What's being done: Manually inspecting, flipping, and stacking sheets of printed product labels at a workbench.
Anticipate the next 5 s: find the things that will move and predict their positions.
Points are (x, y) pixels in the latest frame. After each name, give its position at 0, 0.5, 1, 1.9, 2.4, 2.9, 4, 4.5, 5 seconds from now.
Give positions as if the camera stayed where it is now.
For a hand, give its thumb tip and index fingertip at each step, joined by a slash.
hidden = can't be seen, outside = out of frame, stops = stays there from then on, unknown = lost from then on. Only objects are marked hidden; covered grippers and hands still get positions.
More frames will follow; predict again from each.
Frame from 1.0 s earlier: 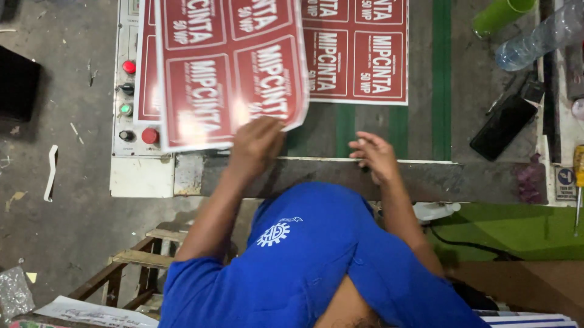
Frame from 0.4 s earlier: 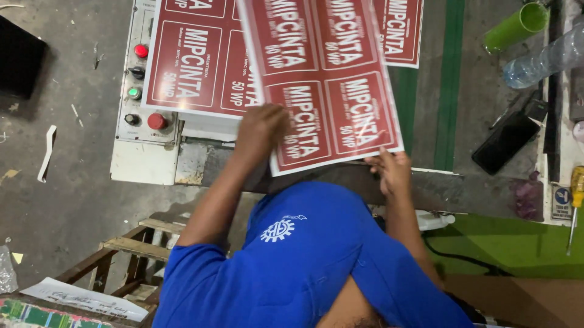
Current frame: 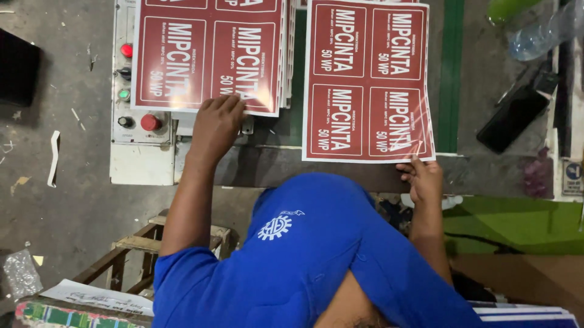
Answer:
red MIPCINTA label sheet: (368, 81) (355, 60) (358, 24) (358, 24) hidden hidden hidden hidden hidden
red MIPCINTA label sheet: (210, 32) (211, 34) (215, 35) (321, 63) (361, 73) (355, 30) hidden hidden hidden
red MIPCINTA label sheet: hidden hidden (258, 109) (258, 109) (220, 39) (208, 31) (365, 70) (356, 68) (356, 28)
left hand: (243, 112)/(242, 102) (236, 105)/(230, 101) (194, 78)/(196, 85) (283, 134)/(276, 112) (243, 112)/(239, 109) (205, 89)/(203, 84) (247, 123)/(249, 108) (248, 117)/(244, 102) (241, 113)/(230, 113)
right hand: (414, 155)/(412, 151) (395, 130)/(393, 130) (387, 134)/(387, 126) (386, 133)/(384, 128) (404, 146)/(402, 142) (395, 112)/(395, 107) (410, 146)/(414, 137) (392, 139)/(391, 135) (393, 131)/(394, 122)

